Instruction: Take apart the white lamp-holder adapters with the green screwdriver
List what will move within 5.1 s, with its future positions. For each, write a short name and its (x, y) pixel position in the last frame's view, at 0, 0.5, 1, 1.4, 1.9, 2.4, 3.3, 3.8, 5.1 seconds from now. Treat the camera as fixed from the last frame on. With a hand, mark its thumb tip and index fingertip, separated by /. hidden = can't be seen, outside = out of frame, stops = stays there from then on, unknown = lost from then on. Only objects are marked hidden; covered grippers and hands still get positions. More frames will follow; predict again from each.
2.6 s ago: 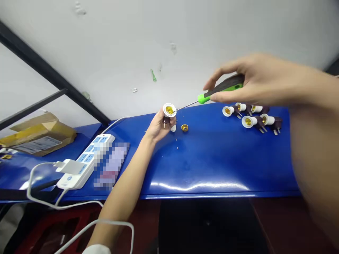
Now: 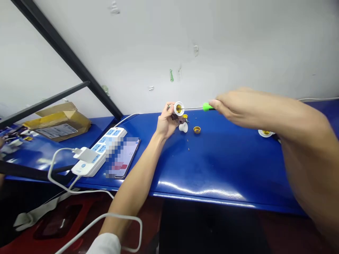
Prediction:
green-handled screwdriver: (207, 107) (202, 109) (202, 107) (201, 107) (200, 106) (201, 106) (202, 109) stops
left hand: (176, 105)/(173, 109) (172, 103)/(169, 108) (171, 102)/(168, 108) (170, 101)/(167, 107) (170, 101)/(167, 107) (171, 102)/(168, 106) stops
right hand: (209, 107)/(218, 118) (207, 112)/(211, 121) (209, 111)/(209, 116) (210, 109)/(209, 112) (210, 110)/(207, 113) (214, 113)/(213, 119) (210, 114)/(207, 114) (209, 115)/(212, 119) (210, 112)/(209, 115)

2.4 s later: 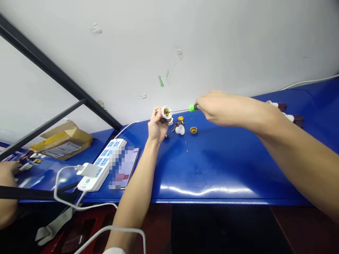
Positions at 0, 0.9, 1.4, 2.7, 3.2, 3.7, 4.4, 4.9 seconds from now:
green-handled screwdriver: (192, 108) (193, 111) (194, 110) (195, 110) (196, 109) (196, 111) (196, 111) (198, 113)
right hand: (206, 113)/(206, 119) (202, 115)/(200, 115) (201, 116)/(205, 119) (201, 112)/(202, 116) (201, 115)/(201, 113) (207, 117)/(210, 122) (205, 116)/(208, 120) (205, 118)/(207, 119)

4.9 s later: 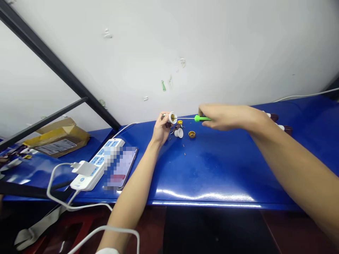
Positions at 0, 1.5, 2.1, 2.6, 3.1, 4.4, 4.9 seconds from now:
right hand: (204, 123)/(206, 124) (204, 122)/(206, 125) (205, 122)/(204, 123) (203, 120)/(198, 116) (200, 121)/(199, 120) (204, 123)/(205, 126) (206, 124)/(205, 126)

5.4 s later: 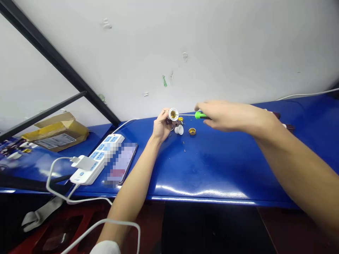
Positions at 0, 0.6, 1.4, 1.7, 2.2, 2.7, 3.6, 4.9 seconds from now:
green-handled screwdriver: (198, 115) (197, 115) (228, 96) (219, 109) (217, 112) (226, 106) (224, 113) (216, 117)
white lamp-holder shell: (174, 114) (175, 114) (191, 127) (188, 121) (201, 126) (208, 118) (212, 124) (207, 127)
brown adapter plug base: (169, 121) (170, 121) (185, 124) (181, 120) (192, 131) (189, 125) (175, 116) (160, 122)
brass socket cup: (174, 114) (175, 115) (209, 143) stops
left hand: (170, 109)/(170, 115) (172, 109)/(171, 114) (192, 124)/(190, 125) (191, 116)/(187, 119) (199, 116)/(199, 124) (193, 111)/(194, 118) (174, 103)/(177, 109) (156, 117)/(158, 115)
right hand: (203, 122)/(200, 119) (203, 119)/(203, 121) (232, 94)/(229, 91) (212, 117)/(221, 118) (202, 127)/(214, 121) (209, 119)/(221, 114) (216, 127)/(222, 121) (211, 128)/(215, 124)

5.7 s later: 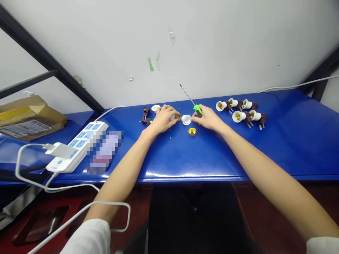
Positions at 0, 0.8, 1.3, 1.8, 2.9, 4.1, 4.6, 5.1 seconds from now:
green-handled screwdriver: (197, 108) (198, 109) (195, 112) (232, 86) (208, 95) (200, 102) (192, 110) (191, 111)
white lamp-holder shell: (186, 120) (178, 119) hidden hidden hidden (167, 121) stops
brass socket cup: (192, 132) (192, 132) (183, 127) (178, 123) hidden (172, 122) stops
white and brown lamp-holder adapter: (221, 106) (221, 106) (221, 106) (222, 105) (189, 109) (160, 108) (160, 106) (164, 106)
left hand: (177, 120)/(179, 117) (182, 121)/(184, 116) (172, 115)/(177, 114) (184, 126)/(182, 123) (185, 109)/(189, 105) (159, 101)/(162, 107) (156, 96)/(164, 103) (160, 95)/(168, 102)
right hand: (192, 118)/(196, 116) (188, 124)/(197, 121) (184, 129)/(186, 127) (221, 97)/(222, 94) (189, 104)/(205, 103) (197, 104)/(200, 111) (190, 111)/(192, 114) (187, 112)/(189, 114)

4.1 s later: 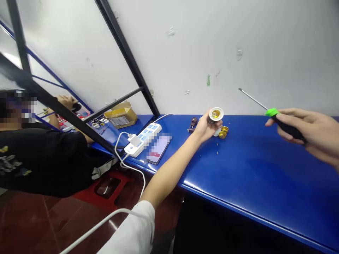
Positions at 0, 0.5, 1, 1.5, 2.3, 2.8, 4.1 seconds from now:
green-handled screwdriver: (272, 113) (260, 121) (256, 122) (256, 123) (259, 126) (259, 126) (253, 126)
white and brown lamp-holder adapter: (216, 115) (218, 113) (224, 113) (226, 113) (228, 114) (228, 113) (225, 114)
left hand: (214, 108)/(217, 114) (213, 103)/(220, 111) (217, 102)/(225, 109) (219, 102)/(225, 112) (225, 106)/(222, 112) (226, 106)/(222, 111) (225, 104)/(220, 110)
right hand: (269, 115)/(268, 124) (259, 122)/(256, 125) (253, 122)/(251, 125) (253, 122)/(251, 125) (252, 130)/(257, 138) (254, 128)/(260, 137) (254, 129)/(254, 131)

